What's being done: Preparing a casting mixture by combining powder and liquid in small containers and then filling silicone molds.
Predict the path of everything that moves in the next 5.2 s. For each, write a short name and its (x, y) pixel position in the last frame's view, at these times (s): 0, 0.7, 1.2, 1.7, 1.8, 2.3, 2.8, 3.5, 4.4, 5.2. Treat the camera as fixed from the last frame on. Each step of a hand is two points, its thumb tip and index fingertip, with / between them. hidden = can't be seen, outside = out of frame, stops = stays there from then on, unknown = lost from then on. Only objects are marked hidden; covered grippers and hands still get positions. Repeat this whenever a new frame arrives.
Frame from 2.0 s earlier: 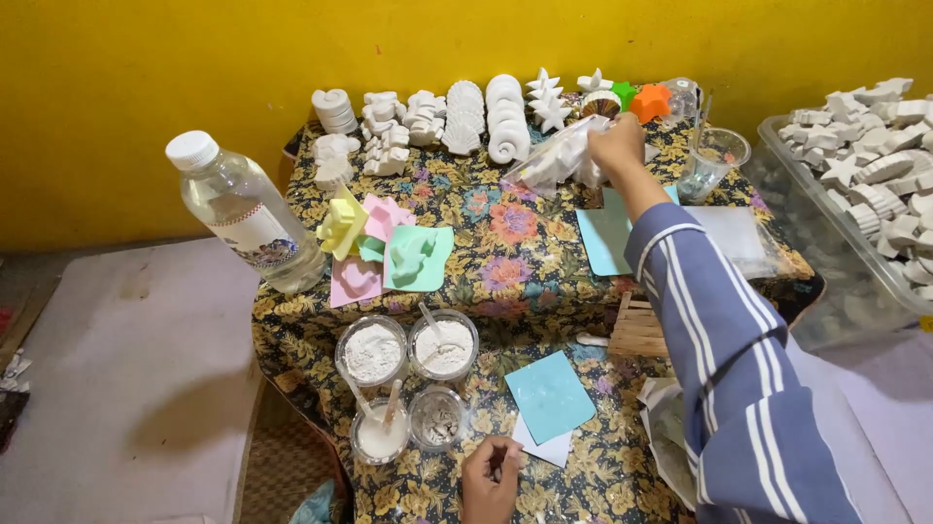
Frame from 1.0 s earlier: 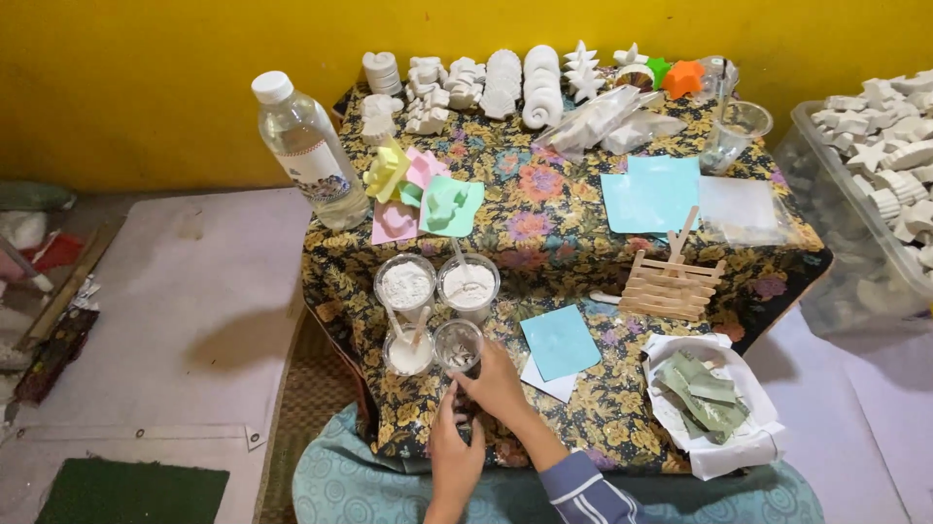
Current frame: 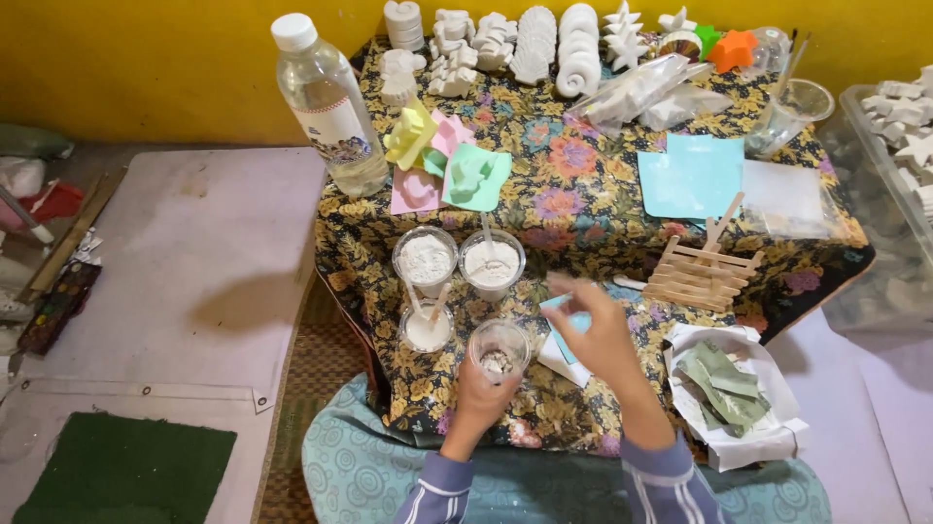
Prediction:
clear plastic mixing cup: (499, 352) (505, 326) stops
clear plastic spoon: (488, 240) (513, 260) (530, 275) (535, 259) (538, 258) (534, 253) (534, 257) (523, 329) (527, 258) (531, 261)
left hand: (518, 371)/(505, 334) (521, 347)/(496, 301) (520, 333)/(481, 294) stops
right hand: (548, 313)/(551, 282) (492, 270)/(488, 257) (540, 250)/(532, 254) (561, 238)/(553, 244) (564, 236)/(555, 243) (575, 227)/(563, 234) (577, 232)/(565, 237) (522, 346)/(515, 339) (533, 256)/(524, 251) (548, 243)/(536, 250)

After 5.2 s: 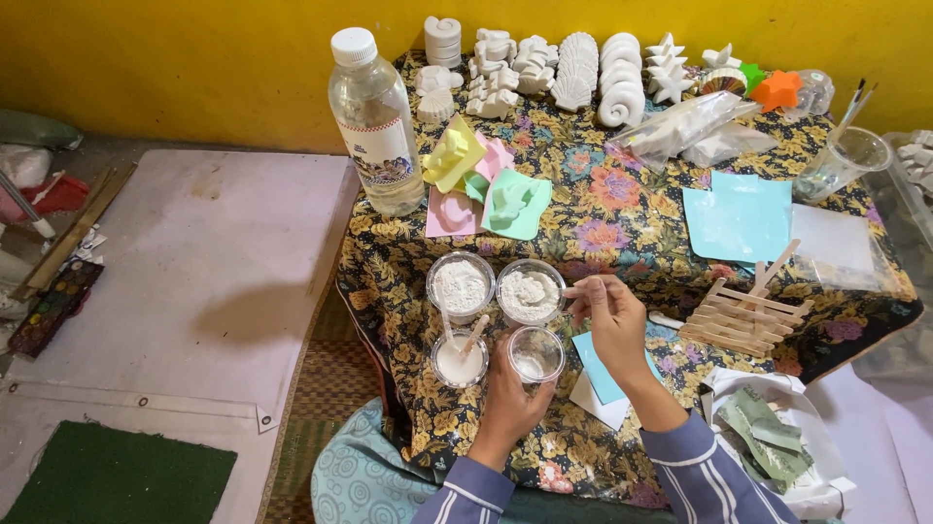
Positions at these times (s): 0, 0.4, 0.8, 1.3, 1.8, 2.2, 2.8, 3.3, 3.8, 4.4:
clear plastic spoon: (561, 293) (562, 290) (563, 289) (575, 339) (547, 363) (562, 296) (566, 286) (550, 369) (566, 312) (550, 271)
right hand: (593, 282)/(579, 288) (603, 286)/(587, 289) (609, 282)/(588, 288) (613, 329)/(594, 336) (557, 373)/(554, 371) (580, 302)/(572, 294) (607, 271)/(590, 276) (566, 380)/(555, 372) (593, 309)/(581, 308) (550, 249)/(604, 179)

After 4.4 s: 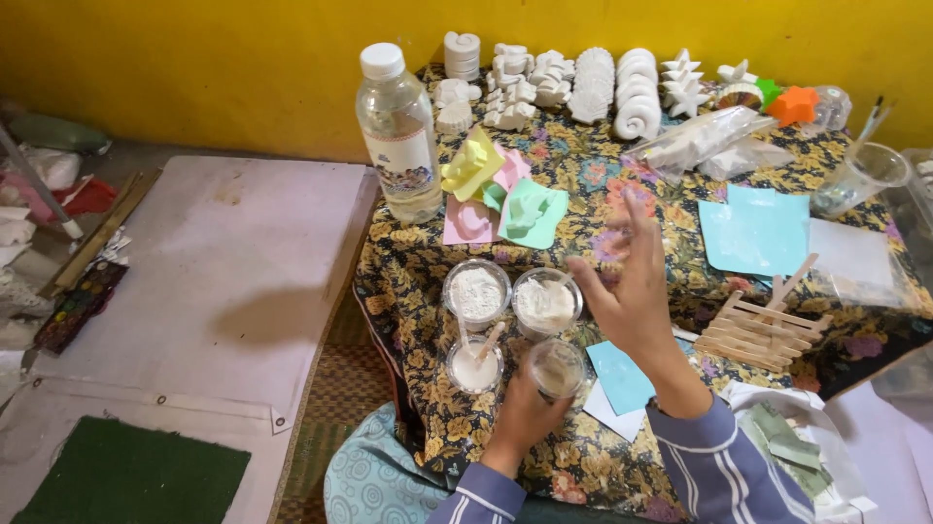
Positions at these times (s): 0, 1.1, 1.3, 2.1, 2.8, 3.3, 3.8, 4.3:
clear water bottle: (399, 140) (579, 195) (739, 354) (737, 453) (731, 456) (711, 436) (656, 433) (645, 426)
white bottle cap: (382, 60) (649, 68) (836, 311) (804, 449) (848, 476) (570, 431) (511, 397) (504, 394)
left hand: (572, 392)/(553, 345) (580, 399)/(555, 350) (579, 399)/(553, 351) (816, 484)/(806, 402) (801, 489)/(821, 419) (539, 427)/(567, 400) (514, 406)/(506, 379) (514, 405)/(508, 379)
right hand: (569, 259)/(624, 191) (545, 249)/(579, 132) (698, 394)/(764, 309) (682, 473)/(756, 418) (687, 471)/(746, 418) (674, 460)/(734, 386) (642, 463)/(636, 376) (633, 455)/(627, 369)

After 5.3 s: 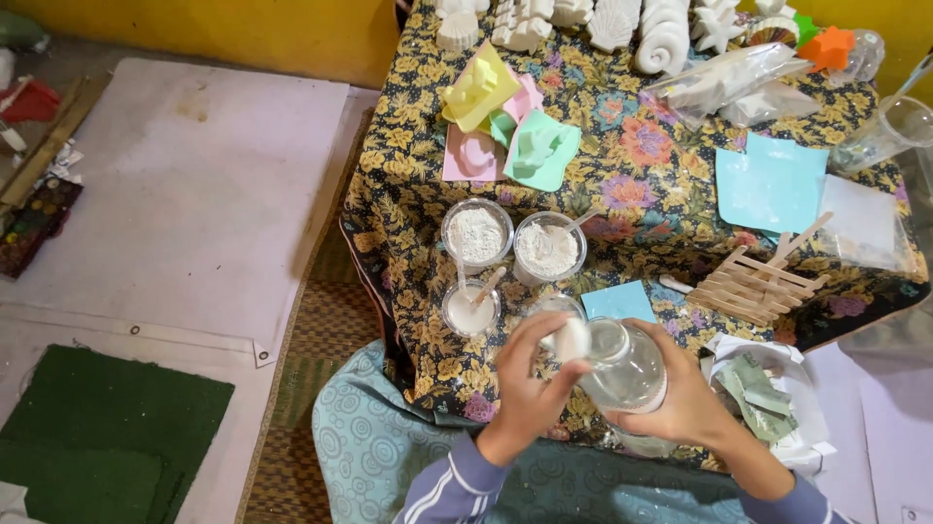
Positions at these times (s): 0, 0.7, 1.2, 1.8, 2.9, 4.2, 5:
clear water bottle: (627, 381) (652, 318) (414, 48) (400, 57) stops
white bottle cap: (571, 341) (723, 241) outside outside stops
clear plastic spoon: (462, 279) (462, 279) (462, 279) (462, 279) (462, 279) (462, 279) (461, 301)
wooden craft stick: (488, 285) (488, 285) (488, 285) (488, 285) (488, 285) hidden (474, 314)
blue and white paper squares: (618, 303) (618, 303) (618, 303) (618, 303) (753, 260) (789, 175) (789, 175)
left hand: (591, 361)/(571, 316) (517, 398)/(522, 361) (533, 417)/(529, 387) (567, 415)/(560, 382) (722, 396)/(713, 343) (505, 404)/(506, 390) (473, 270)/(464, 275)
right hand: (615, 418)/(623, 325) (683, 288)/(672, 229) (378, 60)/outside (573, 201)/(588, 181) (780, 278)/(815, 245) (494, 283)/(505, 245) (492, 324)/(479, 318)

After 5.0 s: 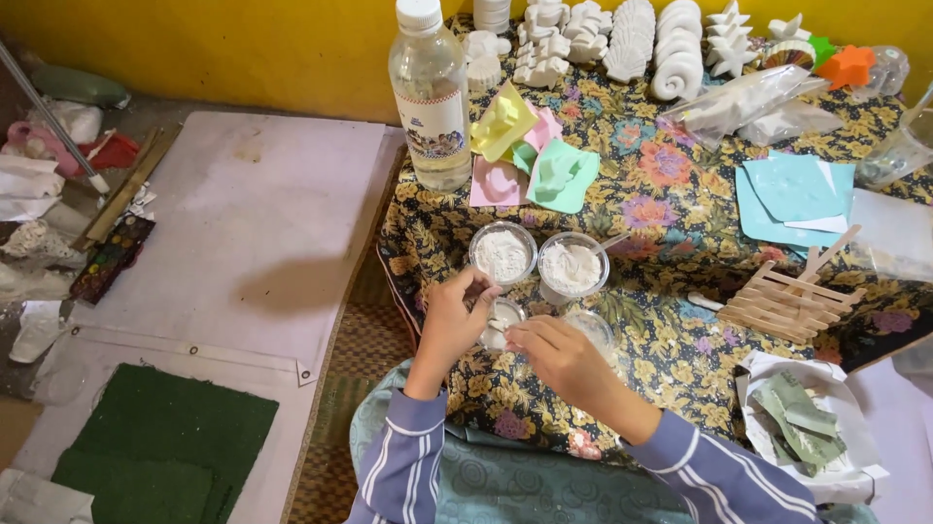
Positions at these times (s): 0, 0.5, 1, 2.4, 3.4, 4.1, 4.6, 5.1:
clear plastic spoon: (490, 317) (491, 311) (492, 312) (477, 304) (486, 359) (474, 367) (496, 329) (622, 332)
wooden craft stick: (503, 329) (497, 325) (509, 326) hidden (523, 344) hidden hidden (512, 327)
left hand: (501, 287)/(493, 292) (495, 283)/(490, 289) (489, 284)/(482, 292) (466, 294)/(464, 306) (495, 374)/(490, 372) (486, 363)/(480, 365) (493, 326)/(485, 295) (583, 415)/(556, 368)
right hand: (519, 336)/(508, 331) (501, 325)/(501, 322) (522, 324)/(518, 327) (514, 320)/(509, 322) (517, 343)/(513, 331) (500, 335)/(501, 323) (509, 323)/(497, 309) (650, 324)/(656, 311)

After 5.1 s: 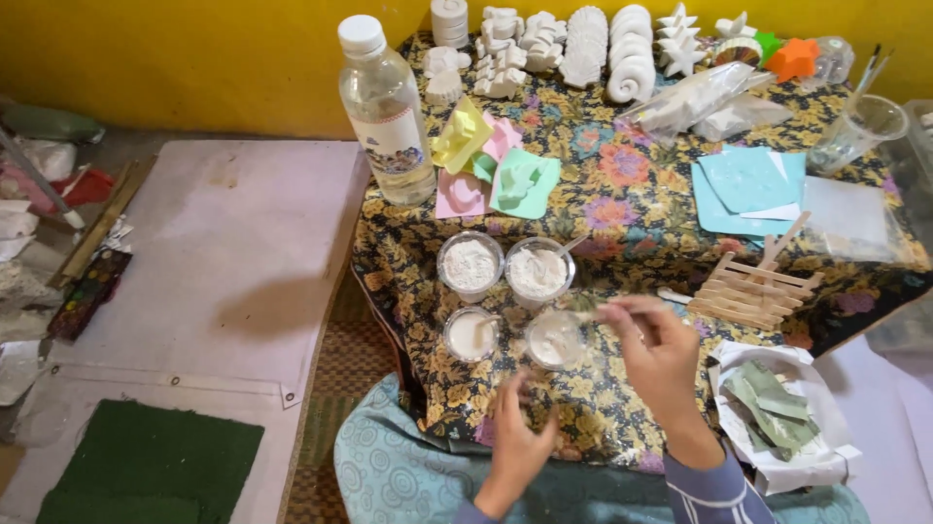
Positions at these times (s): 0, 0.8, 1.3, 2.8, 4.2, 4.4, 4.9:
clear plastic spoon: (580, 325) (565, 357) (559, 349) (559, 343) (558, 347) (559, 344) (577, 337)
left hand: (558, 410)/(529, 367) (560, 373)/(539, 339) (556, 375)/(542, 335) (571, 373)/(546, 328) (559, 376)/(550, 328) stops
right hand: (606, 315)/(611, 302) (568, 365)/(567, 361) (575, 344)/(562, 346) (582, 353)/(569, 343) (588, 362)/(573, 357) (588, 352)/(570, 349) (590, 338)/(587, 338)

